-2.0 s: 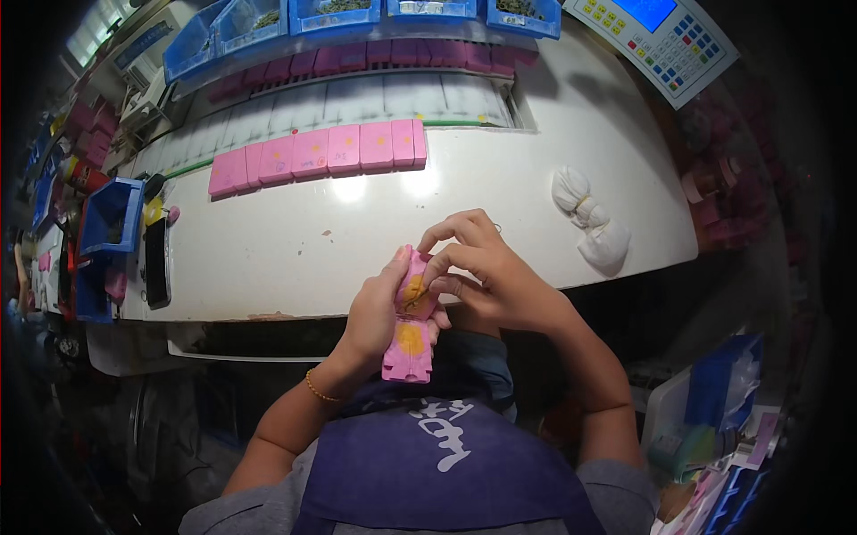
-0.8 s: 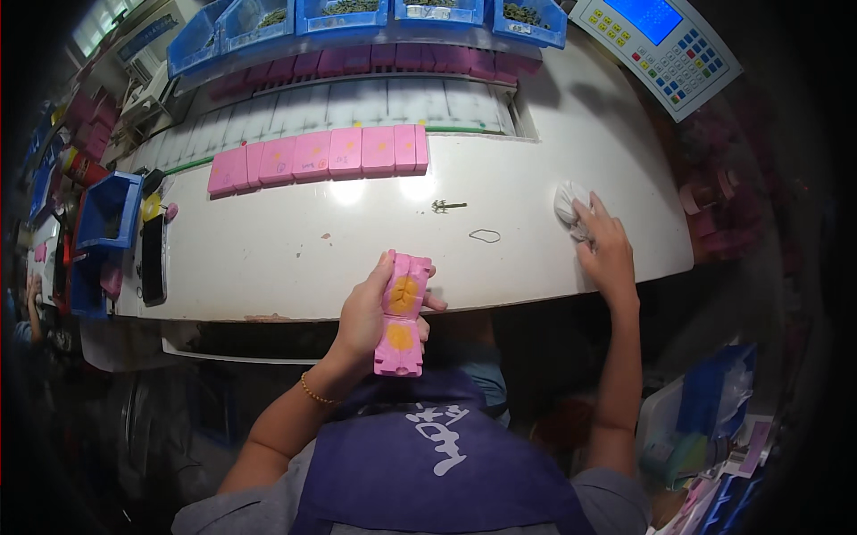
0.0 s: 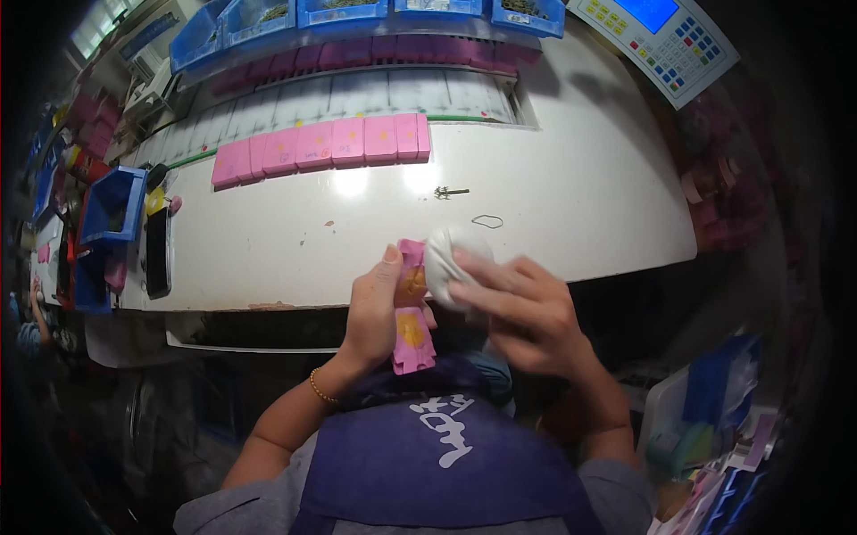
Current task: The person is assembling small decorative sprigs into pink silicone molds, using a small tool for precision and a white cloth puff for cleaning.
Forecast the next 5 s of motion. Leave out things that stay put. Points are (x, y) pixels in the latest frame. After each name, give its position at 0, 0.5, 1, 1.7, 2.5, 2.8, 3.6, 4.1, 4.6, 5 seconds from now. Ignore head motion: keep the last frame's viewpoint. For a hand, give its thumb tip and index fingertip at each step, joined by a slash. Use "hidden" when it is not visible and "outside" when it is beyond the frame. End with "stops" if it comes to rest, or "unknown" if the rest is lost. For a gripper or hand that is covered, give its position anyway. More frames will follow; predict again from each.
pink silicone mold: (411, 308) (406, 298) (421, 303) (363, 295) (389, 275) (389, 275) (389, 275) (389, 275) (411, 298) (417, 306)
white cloth puff: (462, 272) (537, 249) (575, 264) stops
thin black rubber band: (486, 222) (486, 222) (486, 222) (455, 242) (429, 322) (423, 329) (403, 353) (462, 312) (420, 286) (422, 304)
left hand: (394, 253)/(437, 272) (361, 261)/(411, 277) (422, 317)/(413, 284) (361, 310)/(357, 281) (413, 328)/(416, 311) (383, 310)/(377, 307) (393, 313)/(390, 313) (390, 297)/(381, 253) (403, 310)/(410, 282) (406, 310)/(411, 290)
right hand: (492, 320)/(455, 284) (532, 296)/(518, 250) (437, 316)/(428, 284) (470, 256)/(466, 242) (438, 344)/(440, 335) (423, 389)/(425, 389) (428, 391)/(423, 389) (454, 329)/(451, 304) (432, 315)/(422, 273) (427, 331)/(422, 290)

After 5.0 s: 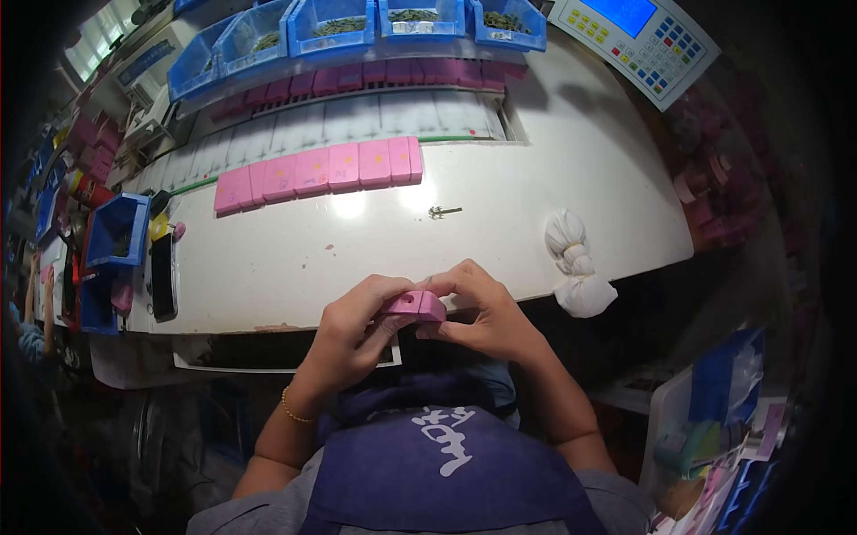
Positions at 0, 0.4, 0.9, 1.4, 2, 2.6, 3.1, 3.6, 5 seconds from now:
pink silicone mold: (415, 306) (412, 294) (409, 309) (372, 314) (322, 286) (242, 124) stops
small green sprig: (443, 211) (443, 211) (443, 211) (443, 211) (443, 203) (473, 187) (469, 195) (428, 225) (423, 244)
thin black rubber band: (420, 305) (412, 293) (405, 297) (377, 308) (330, 292) (248, 124) hidden hidden hidden
left hand: (405, 310)/(410, 291) (397, 293)/(400, 272) (396, 303)/(400, 283) (371, 304)/(382, 279) (340, 314)/(304, 272) (253, 132)/(230, 136) (355, 245)/(356, 235) (412, 257)/(418, 245) (414, 270)/(421, 267)
right hand: (426, 332)/(421, 290) (420, 327)/(427, 279) (433, 331)/(423, 291) (472, 245)/(467, 229) (471, 217)/(473, 214) (492, 206)/(496, 193) (457, 229)/(474, 209) (430, 268)/(446, 247) (426, 275)/(436, 264)

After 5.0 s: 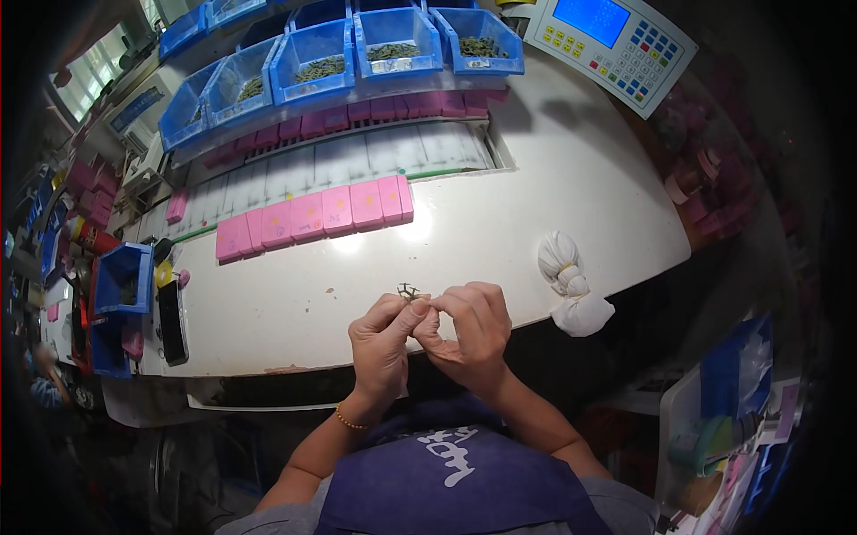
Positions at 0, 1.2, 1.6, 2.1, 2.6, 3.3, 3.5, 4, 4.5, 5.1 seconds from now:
small green sprig: (412, 294) (369, 287) (372, 292) (373, 296) (369, 281) hidden hidden hidden hidden hidden
left hand: (417, 304)/(424, 300) (373, 298)/(389, 299) (375, 303)/(388, 298) (382, 307)/(389, 307) (380, 296)/(386, 298) (235, 234)/(225, 228) (237, 237)/(224, 229) (240, 237)/(227, 229) (236, 229)/(233, 227) (257, 229)/(253, 221)
right hand: (429, 308)/(436, 298) (411, 345)/(411, 332) (405, 324)/(408, 301) (403, 316)/(402, 299) (401, 300)/(396, 284) (288, 74)/(293, 74) (272, 61)/(274, 60) (267, 58)/(273, 57) (555, 245)/(561, 229) (525, 182)/(531, 170)

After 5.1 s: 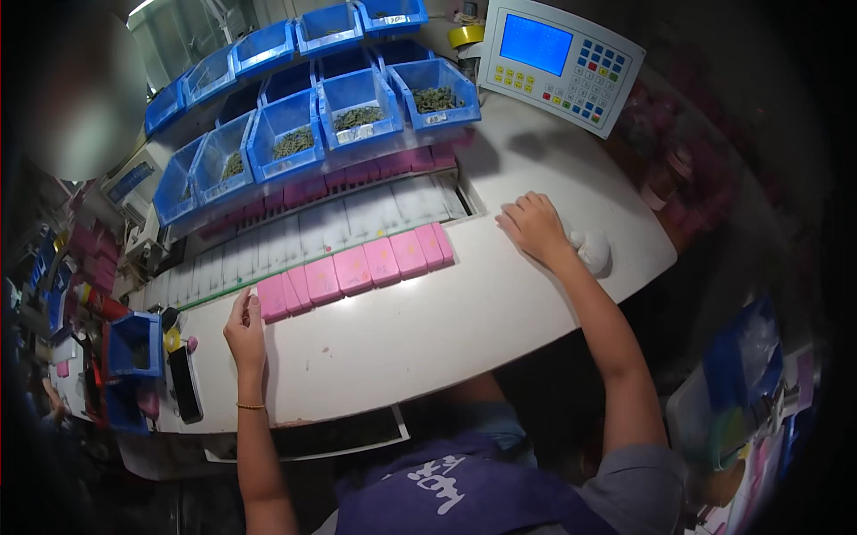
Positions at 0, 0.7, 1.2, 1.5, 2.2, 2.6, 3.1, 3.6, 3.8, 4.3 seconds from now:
pink silicone mold: (270, 300) (270, 300) (270, 300) (270, 300) (423, 355) (413, 367) (409, 360) (396, 357) (411, 366) (401, 373)
thin black rubber band: hidden hidden hidden hidden (428, 356) (416, 374) (423, 353) (450, 318) (460, 305) (460, 305)
left hand: (255, 297)/(250, 288) (310, 203)/(297, 188) (308, 204)/(299, 183) (305, 235)/(292, 209) (421, 361)/(409, 321) (411, 356)/(407, 348) (405, 367)/(399, 348) (394, 377)/(388, 365) (401, 385)/(405, 379) (428, 389)/(396, 344)
right hand: (499, 222)/(503, 209) (419, 158)/(425, 136) (458, 138)/(464, 131) (467, 184)/(470, 169) (442, 377)/(414, 306) (428, 392)/(412, 343) (427, 354)/(422, 355) (465, 330)/(466, 301) (423, 378)/(410, 336) (419, 374)/(400, 346)

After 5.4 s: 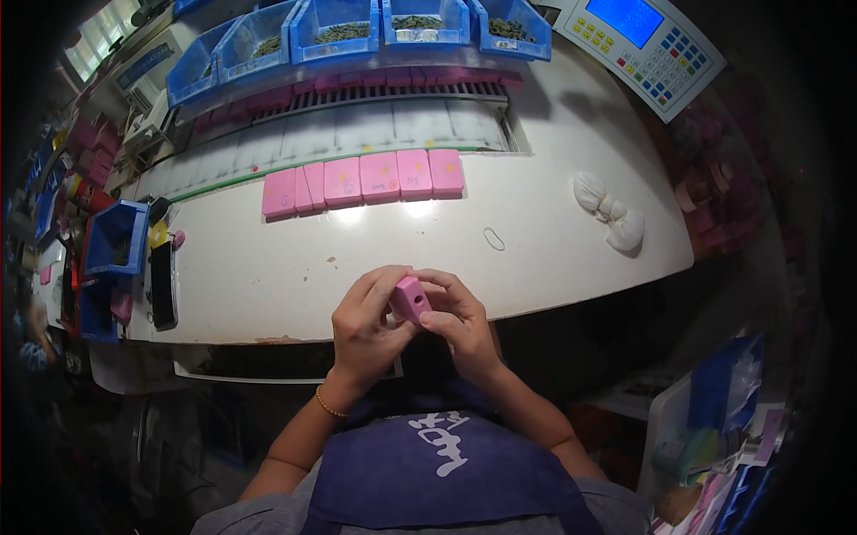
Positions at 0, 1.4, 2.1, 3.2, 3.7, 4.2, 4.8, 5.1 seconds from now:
pink silicone mold: (412, 300) (415, 302) (407, 304) (374, 314) (373, 309) (385, 313) (375, 324) (385, 330)
small green sprig: hidden hidden hidden hidden (376, 306) (362, 300) (357, 293) (369, 302)
left hand: (422, 312)/(408, 271) (420, 316)/(408, 279) (417, 324)/(402, 280) (380, 305)/(366, 269) (370, 298)/(359, 270) (316, 292)/(353, 246) (301, 259)/(387, 242) (319, 258)/(397, 247)
right hand: (424, 317)/(412, 277) (420, 322)/(430, 270) (412, 294)/(405, 263) (414, 306)/(397, 267) (419, 303)/(402, 266) (448, 315)/(431, 271) (408, 385)/(414, 313) (442, 316)/(445, 270)

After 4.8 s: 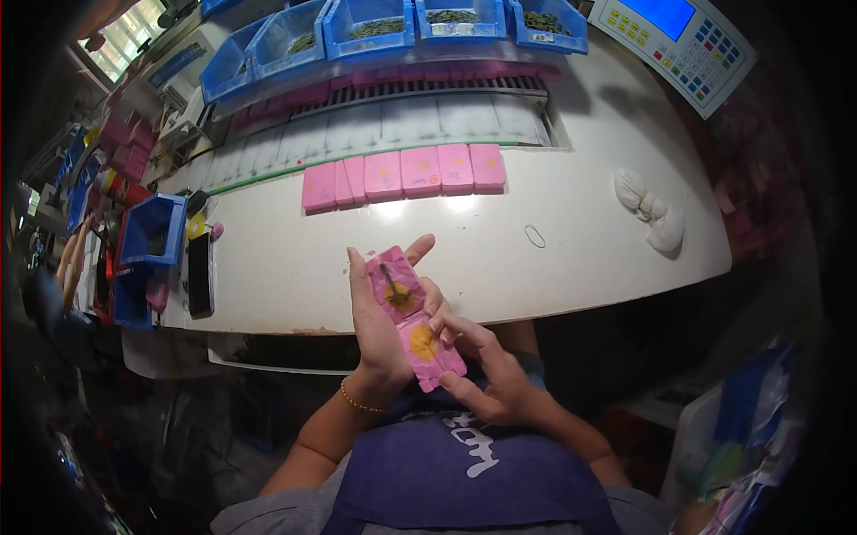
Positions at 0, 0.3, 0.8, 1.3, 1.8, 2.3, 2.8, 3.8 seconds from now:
pink silicone mold: (412, 318) (423, 326) (441, 330) (445, 318) (450, 313) (446, 296) (437, 302) (446, 299)
small green sprig: (395, 288) (407, 297) (439, 301) (450, 292) (457, 295) (451, 279) (442, 272) (460, 279)
left hand: (339, 253)/(427, 237) (357, 252)/(437, 242) (417, 272)/(467, 275) (467, 326)/(470, 307) (465, 324)/(468, 302) (461, 308)/(457, 284) (457, 306)/(449, 278) (463, 308)/(450, 291)
right hand: (442, 381)/(452, 309) (479, 313)/(484, 266) (452, 270)/(442, 236) (468, 254)/(481, 230) (473, 249)/(481, 234) (469, 240)/(475, 226) (476, 248)/(473, 230) (491, 292)/(494, 235)

